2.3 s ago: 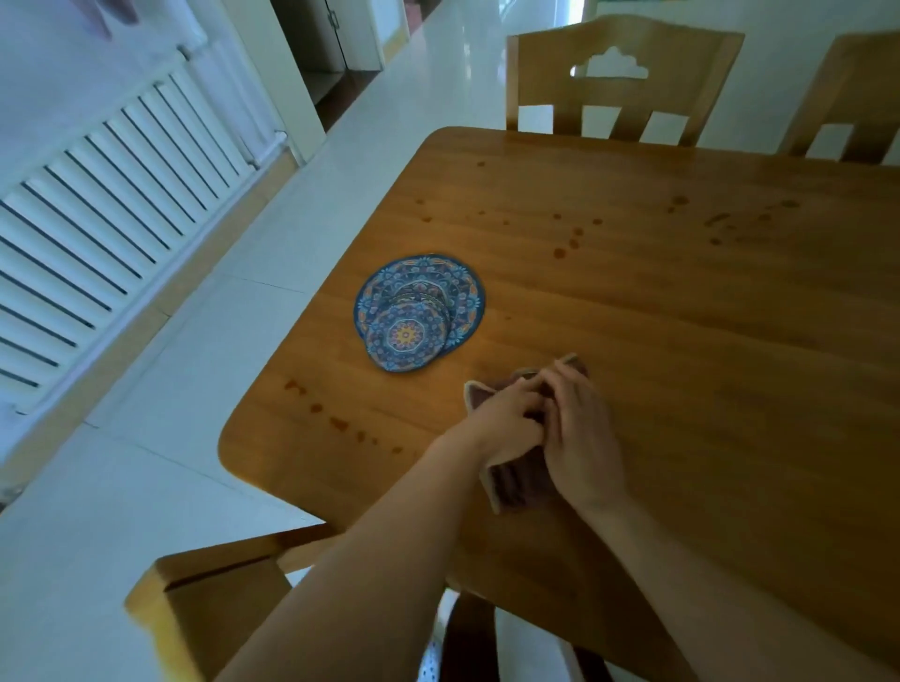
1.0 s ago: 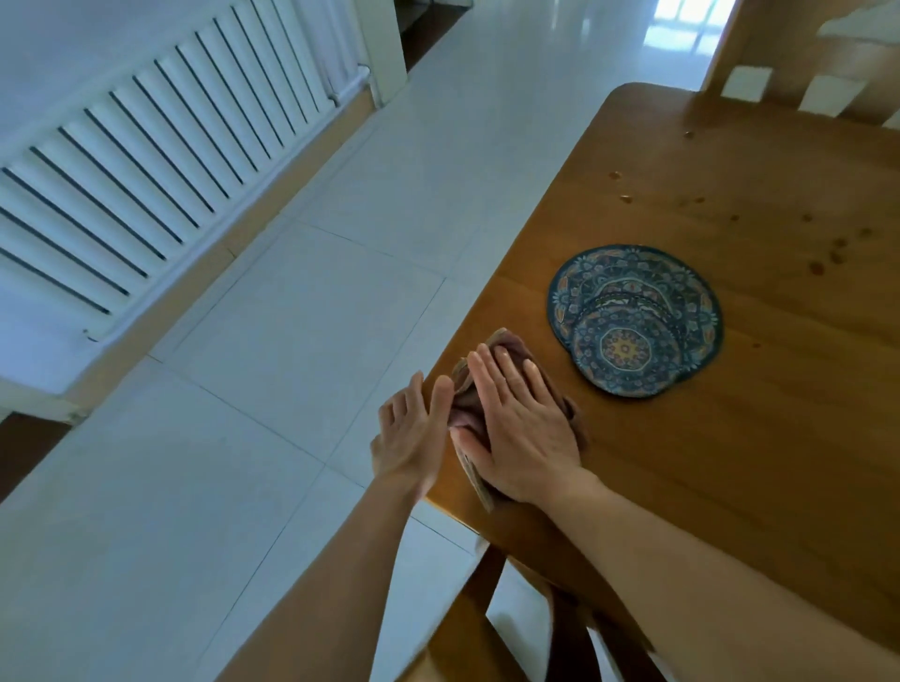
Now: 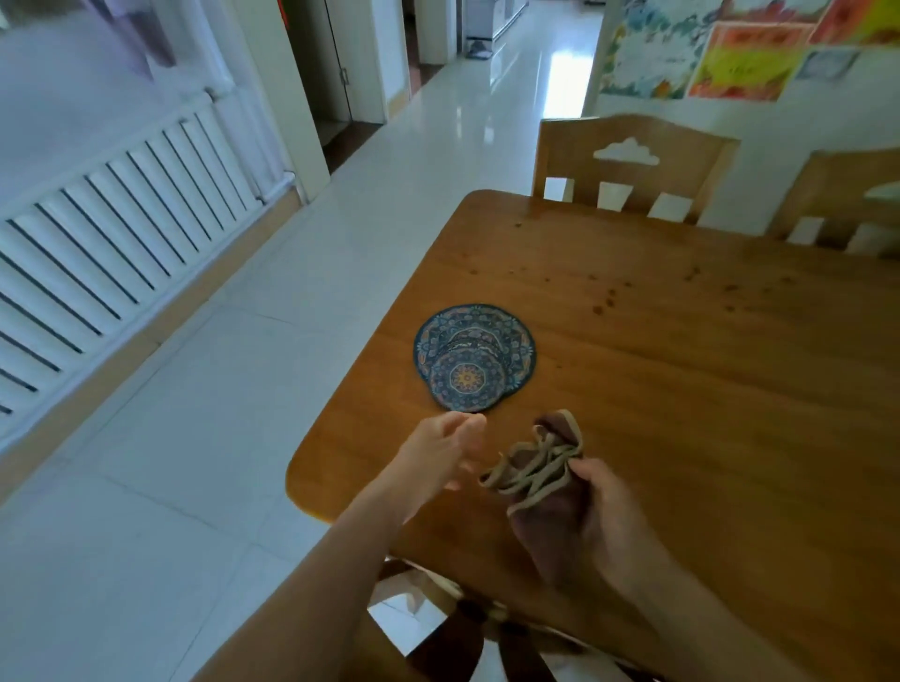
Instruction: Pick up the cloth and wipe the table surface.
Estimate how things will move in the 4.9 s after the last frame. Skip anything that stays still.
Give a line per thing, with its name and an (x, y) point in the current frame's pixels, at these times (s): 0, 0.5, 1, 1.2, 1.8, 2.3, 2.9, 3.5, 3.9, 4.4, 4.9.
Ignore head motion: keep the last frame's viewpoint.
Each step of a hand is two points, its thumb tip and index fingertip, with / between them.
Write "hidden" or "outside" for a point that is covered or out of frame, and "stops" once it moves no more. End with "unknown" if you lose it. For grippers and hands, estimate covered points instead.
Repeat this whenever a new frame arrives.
brown cloth with beige trim: (544, 492) (657, 435) (767, 490) (834, 480) (834, 367) (826, 411) (723, 441) (657, 424) (689, 381) (672, 421) (619, 462)
left hand: (484, 414)/(489, 423) (637, 392)/(635, 400) (785, 425)/(779, 367) (765, 433)/(755, 412) (726, 271)/(734, 277) (696, 421)/(728, 427) (664, 362)/(654, 342) (536, 391)/(530, 365) (531, 392)/(514, 361) (524, 390)/(508, 360) (525, 397)/(510, 367)
right hand: (559, 457)/(529, 459) (632, 408)/(622, 377) (790, 360)/(778, 361) outside/(874, 308) outside outside (830, 440)/(841, 445) (631, 407)/(638, 389) (652, 363)/(674, 346) (643, 427)/(644, 391) (574, 475)/(590, 431)

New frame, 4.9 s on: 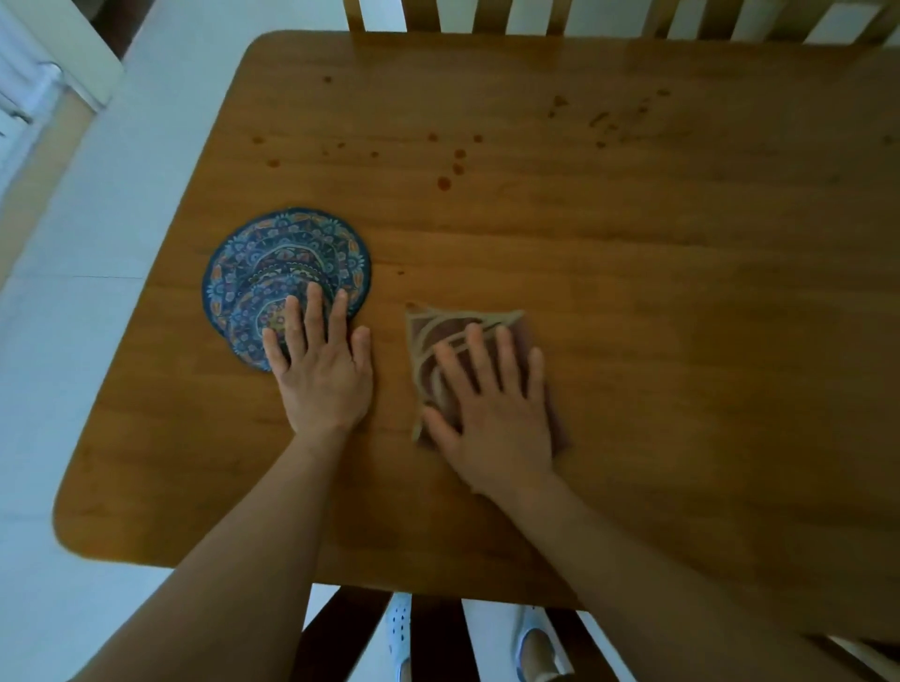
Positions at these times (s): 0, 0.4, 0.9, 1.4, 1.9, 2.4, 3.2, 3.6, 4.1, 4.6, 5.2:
brown cloth with beige trim: (478, 380) (582, 464) (497, 436) (450, 391) (179, 458) (230, 470) (410, 362) (437, 318) (259, 123) (262, 107) (356, 59)
left hand: (358, 328)/(335, 291) (357, 327)/(334, 289) (359, 329)/(334, 290) (230, 338)/(224, 294) (109, 356)/(131, 331) (126, 377)/(140, 337) (220, 239)/(224, 197) (272, 217)/(299, 201) (262, 58)/(315, 99) (284, 111)/(318, 101) (373, 59)/(396, 50)
right hand: (426, 412)/(441, 350) (547, 503)/(555, 423) (437, 476)/(460, 399) (395, 415)/(423, 347) (105, 505)/(145, 421) (216, 512)/(212, 452) (379, 336)/(435, 312) (415, 287)/(461, 281) (267, 62)/(311, 111) (327, 185)/(366, 196) (334, 205)/(379, 211)

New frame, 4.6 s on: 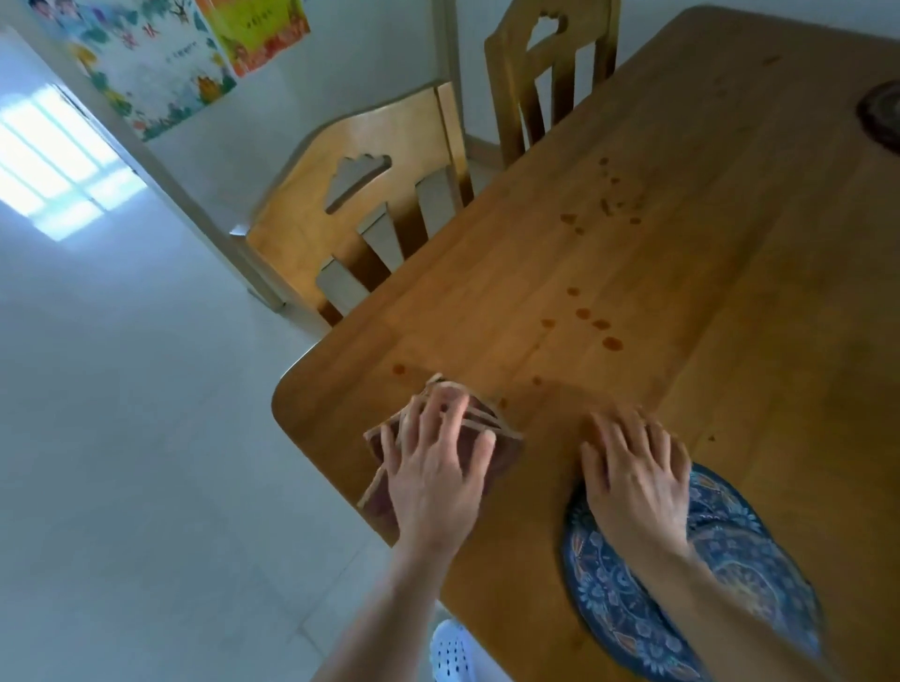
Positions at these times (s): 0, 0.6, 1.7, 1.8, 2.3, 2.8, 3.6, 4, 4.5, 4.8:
brown cloth with beige trim: (436, 453) (391, 330) (497, 348) (491, 385) (382, 353) (432, 434) (493, 257) (591, 349) (556, 265) (561, 317)
left hand: (487, 432)/(464, 394) (421, 317)/(412, 294) (539, 351)/(530, 321) (534, 397)/(527, 361) (415, 357)/(410, 327) (470, 461)/(473, 422) (525, 249)/(514, 230) (629, 379)/(639, 362) (587, 273)/(587, 253) (598, 334)/(599, 306)
right hand: (589, 445)/(594, 418) (589, 455)/(610, 418) (592, 459)/(613, 422) (591, 460)/(612, 421) (588, 457)/(608, 420) (587, 461)/(607, 427) (680, 347)/(699, 333) (693, 351)/(699, 333) stops

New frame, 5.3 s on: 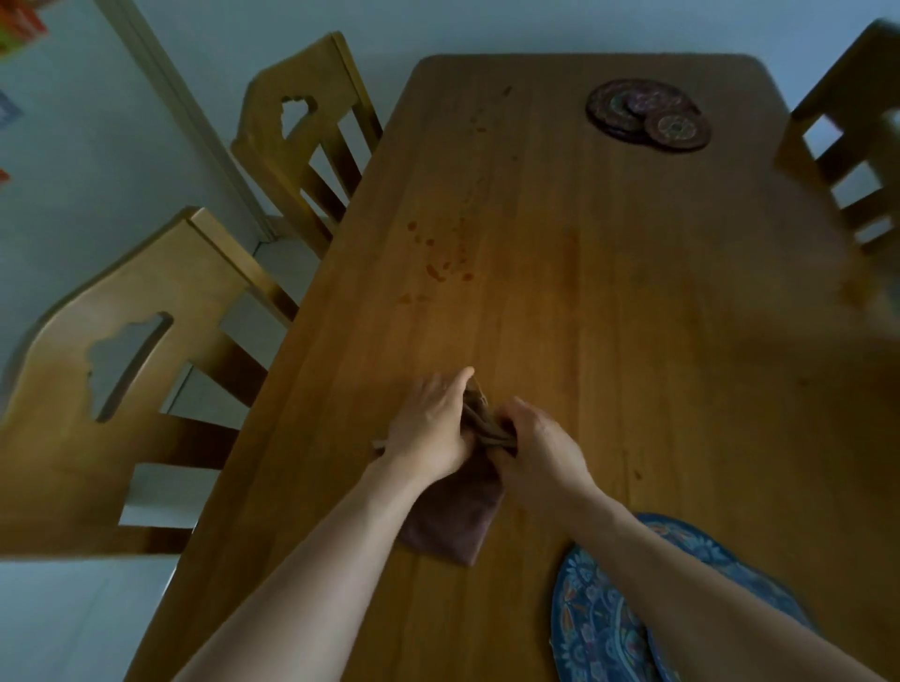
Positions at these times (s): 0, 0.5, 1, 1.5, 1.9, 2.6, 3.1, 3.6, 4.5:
brown cloth with beige trim: (453, 481) (487, 448) (484, 465) (491, 362) (442, 469) (413, 641) (423, 543) (327, 603) (263, 552)
left hand: (470, 423)/(470, 365) (472, 494)/(479, 452) (354, 450)/(326, 414) (352, 449)/(325, 414) (350, 455)/(321, 414) (356, 455)/(326, 412) (356, 460)/(354, 412) (351, 460)/(391, 419) (342, 481)/(394, 428)
right hand: (496, 446)/(495, 427) (499, 506)/(487, 481) (422, 478)/(454, 426) (445, 359)/(469, 321) (389, 471)/(408, 411) (351, 621)/(400, 553) (380, 506)/(437, 465) (302, 548)/(380, 527) (248, 484)/(334, 502)

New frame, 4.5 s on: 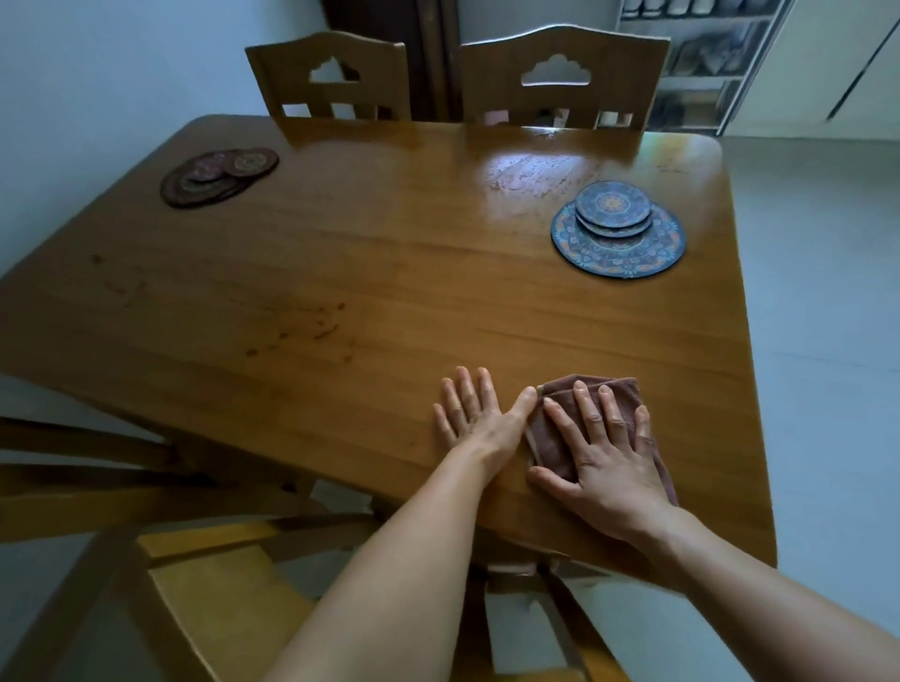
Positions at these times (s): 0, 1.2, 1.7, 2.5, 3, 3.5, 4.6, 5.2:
brown cloth with beige trim: (596, 442) (424, 353) (272, 330) (267, 343) (380, 302) (299, 375) (318, 317) (245, 325)
left hand: (532, 391)/(481, 368) (219, 342)/(220, 335) (208, 335)/(217, 331) (210, 335)/(221, 332) (210, 334)/(222, 331) (207, 337)/(221, 333) (209, 337)/(229, 339) (200, 303)/(217, 303)
right hand: (537, 467)/(550, 394) (394, 345)/(419, 320) (235, 338)/(244, 309) (280, 332)/(280, 293) (365, 297)/(387, 277) (295, 400)/(300, 367) (302, 323)/(321, 300) (231, 344)/(247, 321)

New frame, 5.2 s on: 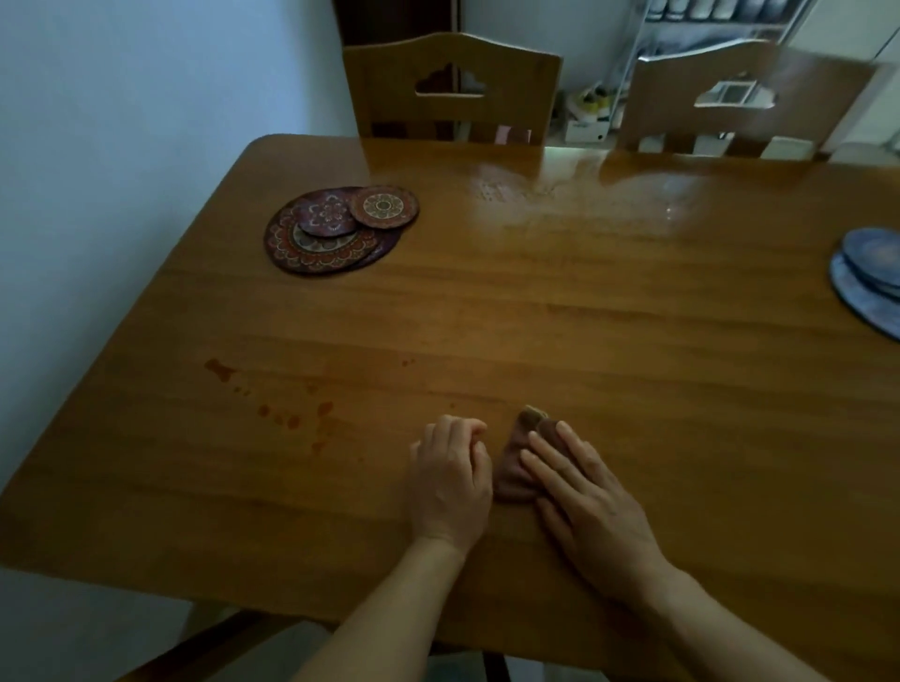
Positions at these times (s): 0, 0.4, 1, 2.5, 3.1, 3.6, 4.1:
brown cloth with beige trim: (540, 464) (665, 376) (556, 280) (557, 306) (806, 355) (831, 354) (745, 308)
left hand: (477, 443)/(483, 434) (543, 344)/(535, 316) (503, 291)/(476, 266) (513, 294)/(479, 267) (632, 326)/(591, 281) (747, 415)/(695, 327) (742, 411)/(692, 323)
right hand: (541, 500)/(528, 454) (651, 378)/(664, 347) (548, 284)/(545, 256) (539, 316)/(542, 284) (794, 359)/(805, 329) (816, 356)/(835, 333) (735, 317)/(738, 282)

